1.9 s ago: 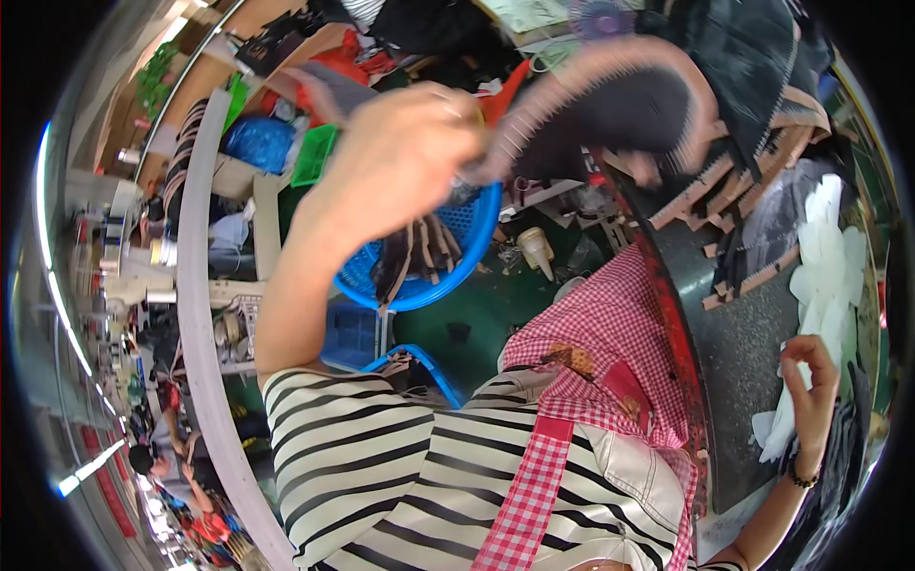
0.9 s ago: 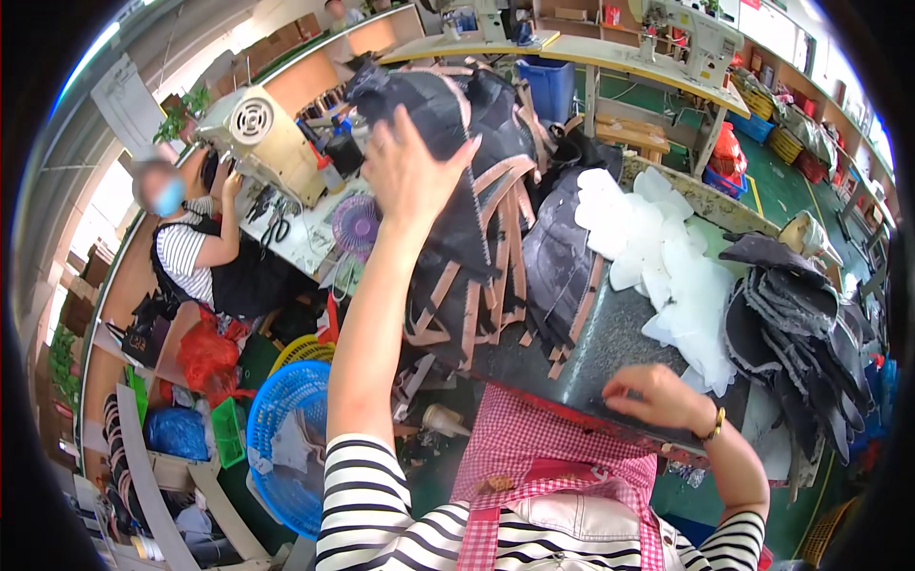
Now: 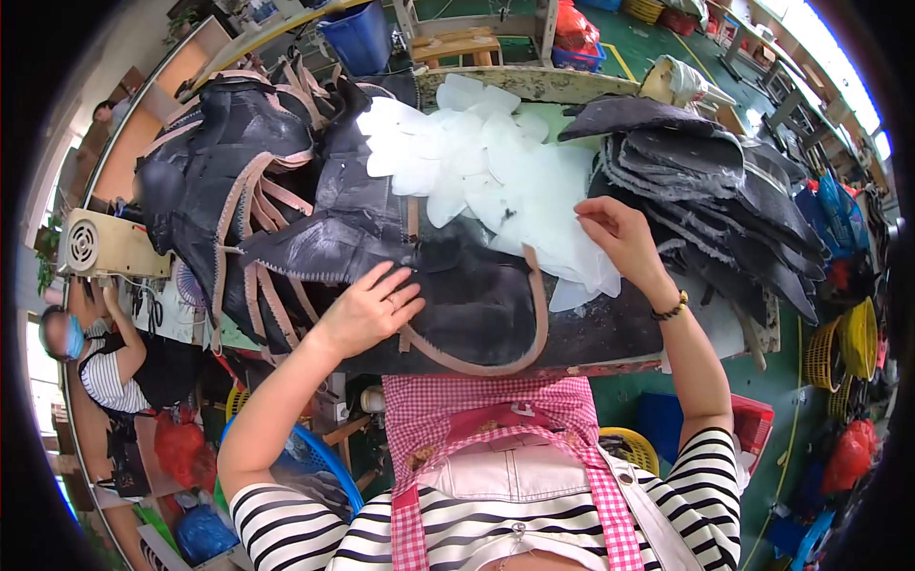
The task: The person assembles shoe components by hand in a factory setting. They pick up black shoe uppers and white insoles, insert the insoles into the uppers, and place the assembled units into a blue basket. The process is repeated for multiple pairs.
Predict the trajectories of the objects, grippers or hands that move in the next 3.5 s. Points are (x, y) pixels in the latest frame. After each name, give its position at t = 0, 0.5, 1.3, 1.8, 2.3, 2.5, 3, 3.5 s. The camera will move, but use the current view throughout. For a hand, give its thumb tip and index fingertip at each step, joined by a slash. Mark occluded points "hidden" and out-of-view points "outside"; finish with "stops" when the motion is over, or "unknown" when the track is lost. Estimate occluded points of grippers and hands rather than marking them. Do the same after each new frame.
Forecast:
black shoe upper with tan trim: (429, 285) (423, 284) (427, 283) (423, 278) (452, 286) (452, 286) (434, 279) (443, 277)
white half-moon toe insert: hidden hidden hidden hidden (567, 244) (541, 132) (498, 326) (508, 329)
left hand: (398, 310)/(417, 295) (407, 318)/(427, 301) (552, 280)/(539, 256) (553, 271)/(535, 253) (526, 193)/(528, 188) (490, 136)/(486, 135) (445, 320)/(443, 331) (465, 336)/(452, 337)
right hand: (584, 226)/(580, 213) (558, 213)/(562, 210) (548, 221)/(545, 218) (574, 100)/(575, 95) (569, 257)/(573, 242) (558, 253)/(563, 233) (533, 293)/(535, 297) (535, 298)/(547, 280)

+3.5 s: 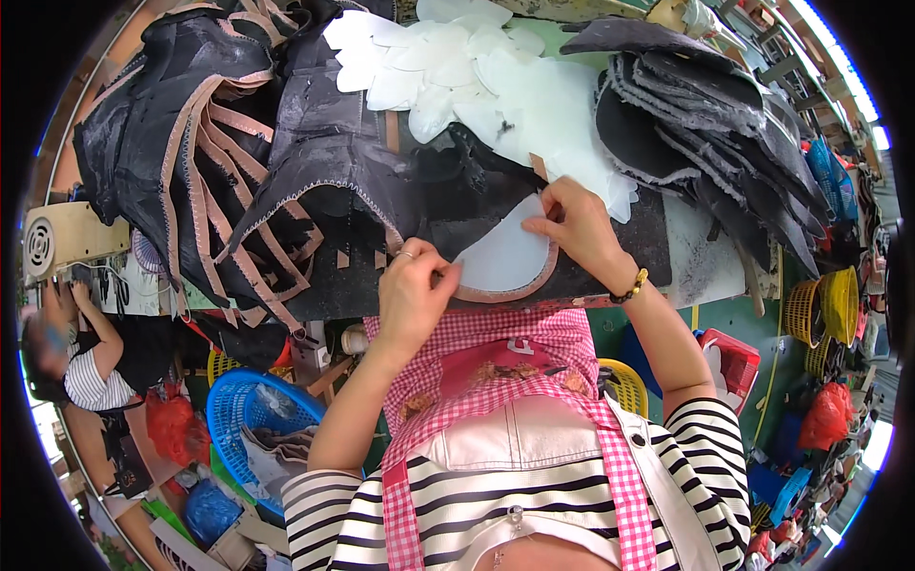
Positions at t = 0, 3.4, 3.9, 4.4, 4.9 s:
black shoe upper with tan trim: (429, 200) (468, 253) stops
white half-moon toe insert: (505, 257) hidden hidden hidden (639, 225)
white notched heel insert: hidden (395, 30) (395, 27) (397, 12) (469, 192)
right hand: (533, 222)/(545, 202) (406, 44)/(405, 30) (409, 44)/(411, 35) (403, 25)/(403, 31) (545, 209)/(524, 177)

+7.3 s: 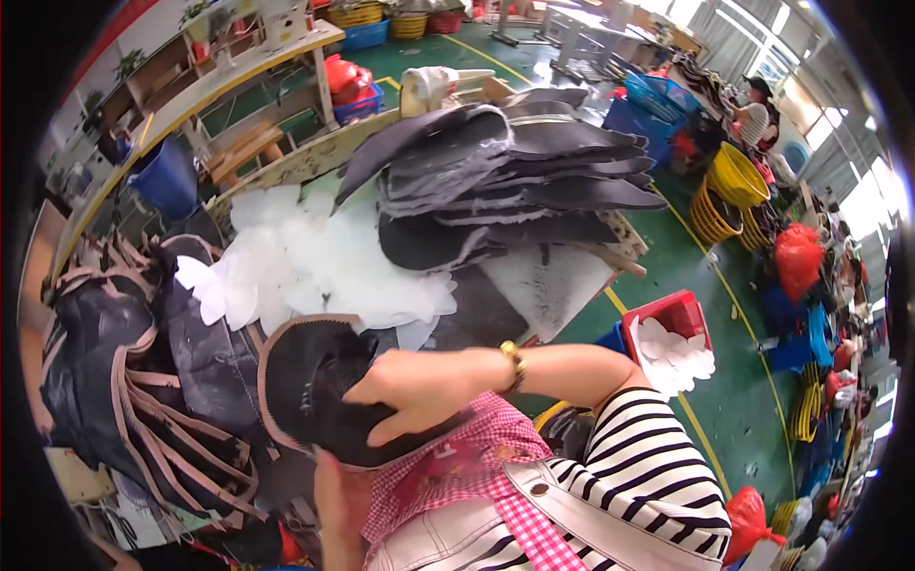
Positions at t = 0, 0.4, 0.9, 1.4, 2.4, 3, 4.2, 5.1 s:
black shoe upper with tan trim: (343, 400) (371, 452) (302, 500) (334, 350) (317, 502) (377, 471) (375, 382) (413, 510)
black and grey fur lining: (429, 146) (429, 146) (423, 79) (247, 81) (330, 399) (361, 393) (292, 384) (355, 431)
left hand: (323, 456)/(334, 428) (395, 509)/(353, 500) (365, 469)/(328, 488) (314, 187)/(297, 196) (386, 452)/(339, 431) (376, 483)/(345, 470) (387, 389)/(372, 392) (408, 489)/(380, 480)
right hand: (390, 439)/(360, 410) (410, 238)/(368, 200) (454, 43)/(452, 52) (309, 150)/(318, 143) (430, 378)/(401, 352) (463, 438)/(448, 436) (453, 351)/(437, 318) (476, 434)/(451, 429)

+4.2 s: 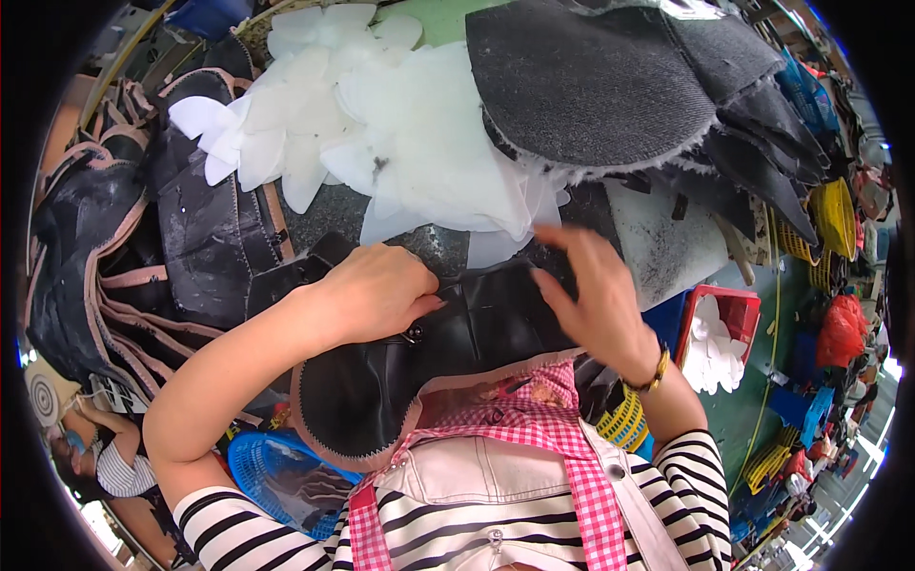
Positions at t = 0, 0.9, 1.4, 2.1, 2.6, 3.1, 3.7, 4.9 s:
black shoe upper with tan trim: (429, 343) (453, 504) (446, 497) (356, 481) (339, 541) (354, 562) (368, 530) (364, 547)
black and grey fur lining: (307, 283) (388, 459) (366, 444) (279, 485) (247, 533) (255, 561) (278, 533) (271, 550)
left hand: (435, 306)/(413, 301) (431, 489)/(401, 471) (441, 476)/(377, 454) (306, 467)/(269, 455) (295, 540)/(223, 501) (228, 558)/(205, 444) (265, 490)/(281, 463) (267, 522)/(254, 516)
right hand: (536, 286)/(533, 238) (540, 463)/(515, 458) (510, 452)/(518, 435) (337, 429)/(309, 430) (351, 496)/(320, 488) (381, 532)/(336, 525) (395, 523)/(343, 536) (367, 512)/(282, 507)

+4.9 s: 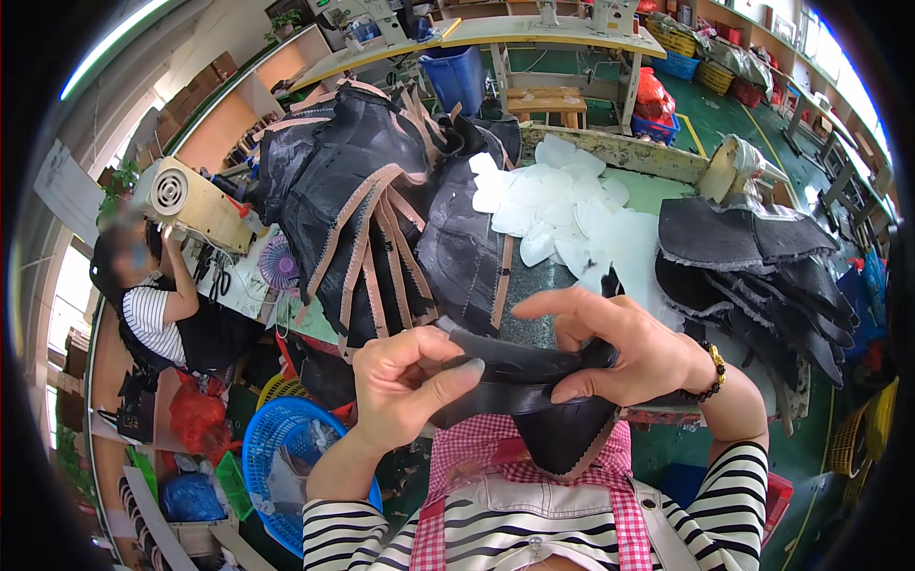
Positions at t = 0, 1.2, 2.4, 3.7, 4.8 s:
black shoe upper with tan trim: (543, 417) (536, 449) (549, 411) (601, 371) (590, 371)
black and grey fur lining: (515, 357) (493, 371) (550, 324) (568, 332) (557, 331)
left hand: (473, 371)/(465, 363) (495, 424)/(458, 414) (514, 367)/(489, 361) (510, 389)/(506, 382) (494, 353)/(472, 320)
right hand: (558, 394)/(531, 346) (510, 436)/(570, 415) (583, 396)/(569, 366) (573, 403)/(541, 370) (566, 313)/(565, 281)

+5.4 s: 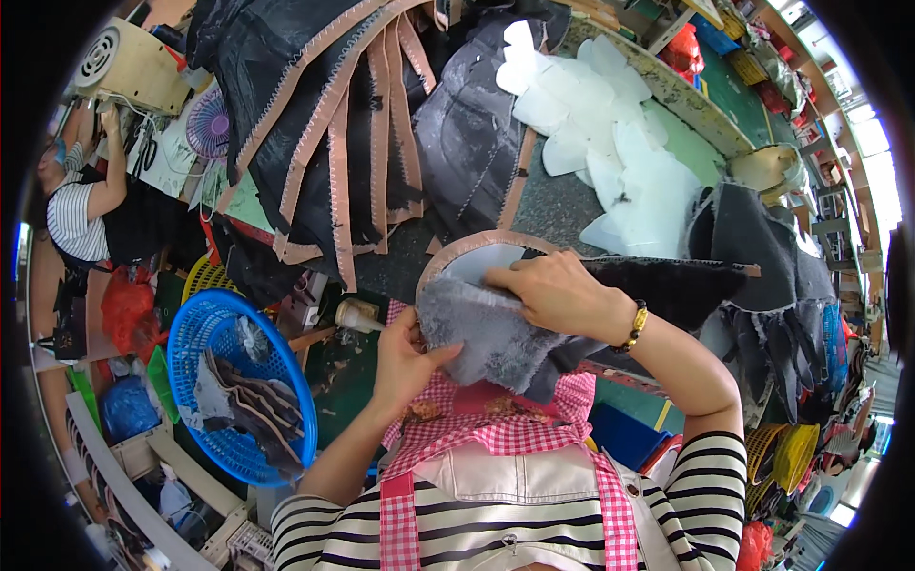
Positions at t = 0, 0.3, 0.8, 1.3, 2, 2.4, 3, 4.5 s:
black shoe upper with tan trim: (550, 264) (537, 262) (540, 256) (528, 261) (535, 262) (547, 264) (561, 331) (569, 300)
black and grey fur lining: (529, 328) (516, 331) (518, 326) (514, 325) (515, 335) (528, 320) (524, 264) (509, 318)
left hand: (463, 347)/(447, 311) (448, 345)/(436, 305) (457, 342)/(451, 310) (412, 289)/(435, 304) (454, 292)/(434, 284) (452, 287)/(429, 288) (456, 315)/(436, 218) (433, 316)/(425, 213)
right hand: (522, 300)/(496, 277) (510, 311)/(490, 284) (513, 307)/(499, 278) (517, 307)/(505, 282) (487, 296)/(501, 276) (539, 291)/(571, 274) (570, 248)/(569, 227) (568, 340)/(588, 312)

